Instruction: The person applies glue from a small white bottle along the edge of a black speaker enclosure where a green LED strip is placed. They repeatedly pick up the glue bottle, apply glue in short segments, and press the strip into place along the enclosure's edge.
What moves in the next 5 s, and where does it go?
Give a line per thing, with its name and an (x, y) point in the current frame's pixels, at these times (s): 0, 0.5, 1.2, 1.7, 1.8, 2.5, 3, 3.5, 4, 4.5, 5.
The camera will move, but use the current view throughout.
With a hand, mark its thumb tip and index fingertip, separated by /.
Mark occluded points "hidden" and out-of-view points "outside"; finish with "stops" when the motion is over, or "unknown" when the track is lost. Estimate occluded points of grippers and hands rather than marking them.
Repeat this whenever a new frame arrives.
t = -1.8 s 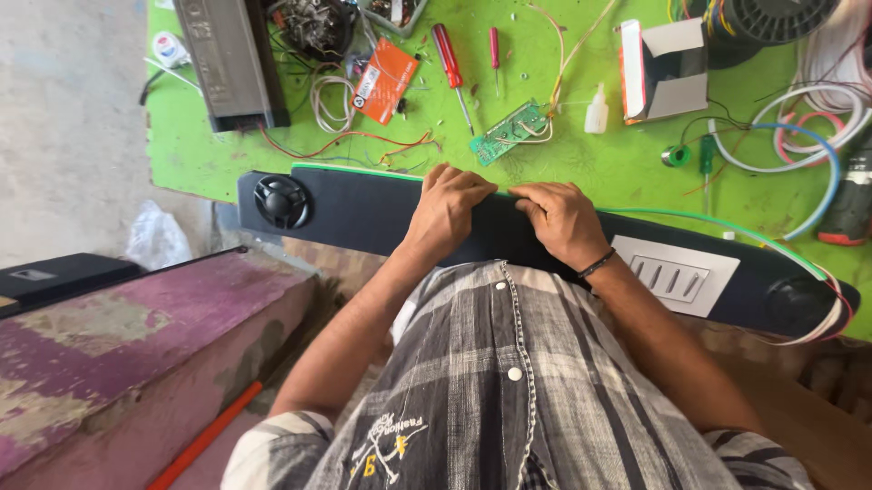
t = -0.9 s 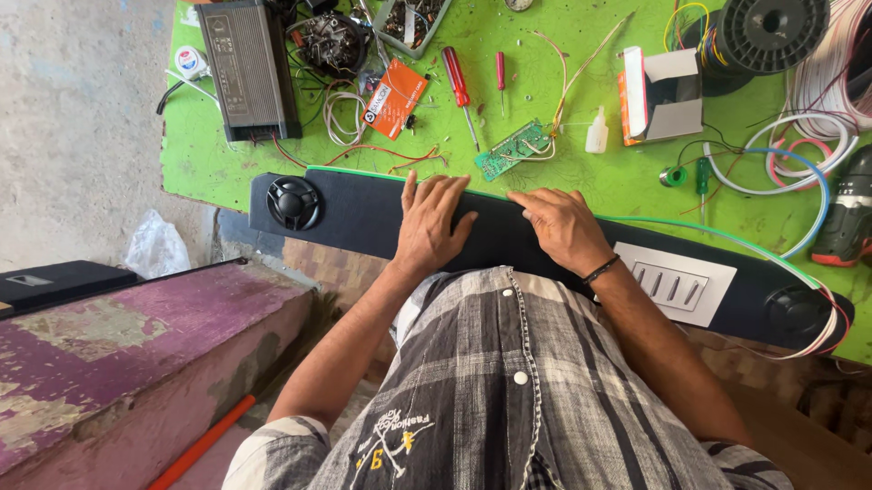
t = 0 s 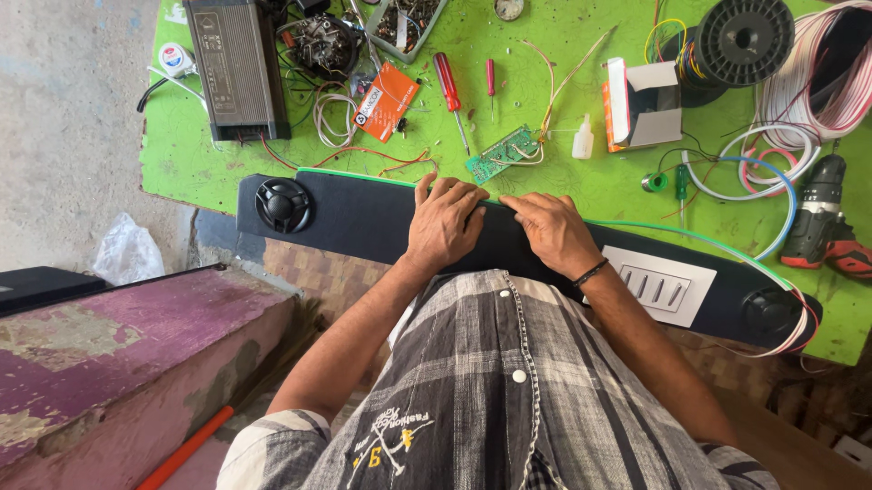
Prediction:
left hand: (481, 211)/(483, 194) (490, 215)/(496, 198) (479, 222)/(510, 203) (500, 231)/(503, 199) (511, 228)/(510, 205) (504, 225)/(522, 203) (518, 221)/(524, 204) (509, 233)/(507, 199) (470, 221)/(457, 193) (475, 234)/(471, 186) (480, 232)/(482, 201)
right hand: (520, 221)/(502, 199) (524, 221)/(518, 202) (547, 223)/(541, 209) (549, 225)/(543, 213) (549, 225)/(543, 212) (543, 223)/(535, 210) (546, 222)/(542, 209) stops

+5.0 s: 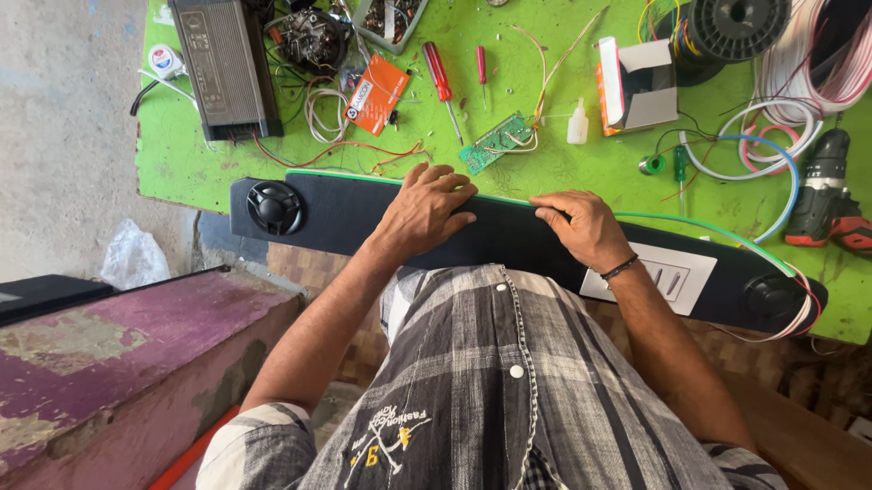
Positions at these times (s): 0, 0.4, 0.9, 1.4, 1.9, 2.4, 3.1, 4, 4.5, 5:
small white glue bottle: (578, 125) (578, 125) (578, 125) (578, 125) (566, 123) (576, 142) (502, 216) (495, 201) (493, 197) (491, 193)
green LED strip: (542, 206) (543, 202) (543, 201) (534, 205) (511, 207) (511, 204) (509, 198) (499, 175) stops
left hand: (473, 221)/(474, 190) (465, 201)/(475, 171) (471, 205)/(479, 171) (470, 209)/(479, 192) (462, 196)/(467, 195) (464, 192)/(468, 191) (462, 186)/(470, 186) (464, 170)/(469, 175) stops
right hand: (538, 214)/(535, 201) (539, 211)/(535, 198) (538, 208)/(534, 197) (555, 158)/(575, 129) (549, 136)/(576, 110) (564, 158)/(582, 132) (496, 230)/(512, 202) (485, 212)/(511, 192) (483, 207)/(508, 187) (484, 204)/(504, 181)

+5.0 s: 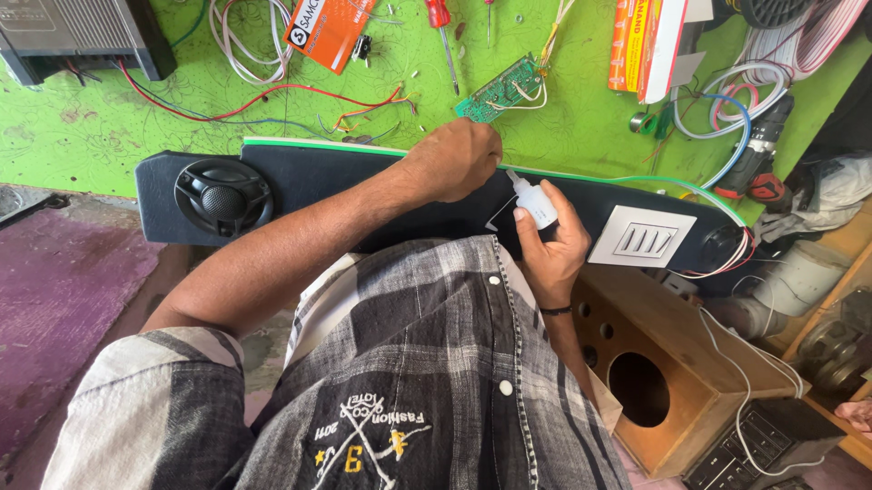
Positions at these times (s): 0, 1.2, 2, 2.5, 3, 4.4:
right hand: (519, 211)/(544, 183) (518, 209)/(542, 182) (528, 201)/(544, 174) (531, 204)/(547, 179) (540, 207)/(552, 182) (547, 207)/(558, 183)

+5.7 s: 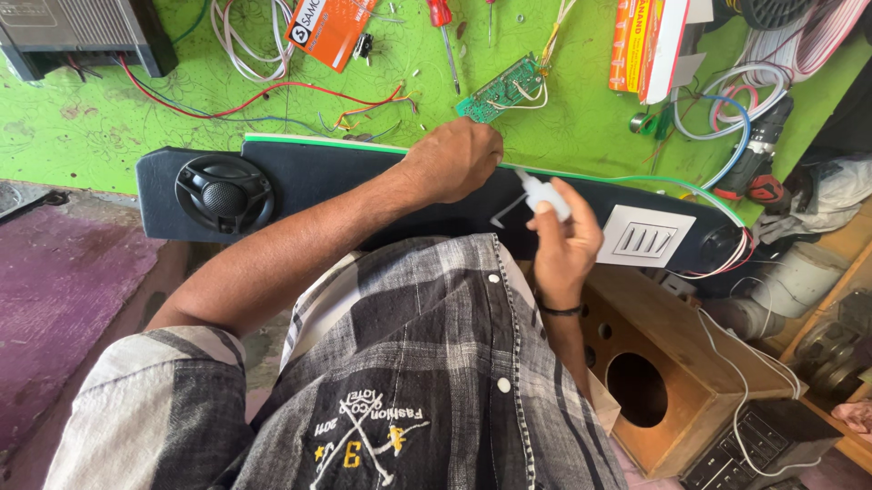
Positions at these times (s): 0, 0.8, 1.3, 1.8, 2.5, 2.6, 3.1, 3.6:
small white glue bottle: (545, 197) (619, 159) (602, 124) (609, 135) stops
green LED strip: (531, 169) (544, 180) (574, 215) (592, 223) (586, 208) stops
left hand: (495, 157)/(489, 159) (488, 174)/(505, 167) (496, 225)/(510, 199) (505, 237)/(520, 207) (499, 224)/(517, 197) (508, 224)/(528, 194) (531, 233)/(553, 199) (528, 218)/(551, 196)
right hand: (541, 205)/(554, 181) (607, 170)/(624, 146) (579, 117)/(599, 95) (582, 139)/(633, 90) (563, 215)/(558, 201) (563, 211)/(558, 199) (578, 211)/(575, 197) (594, 208)/(593, 198)

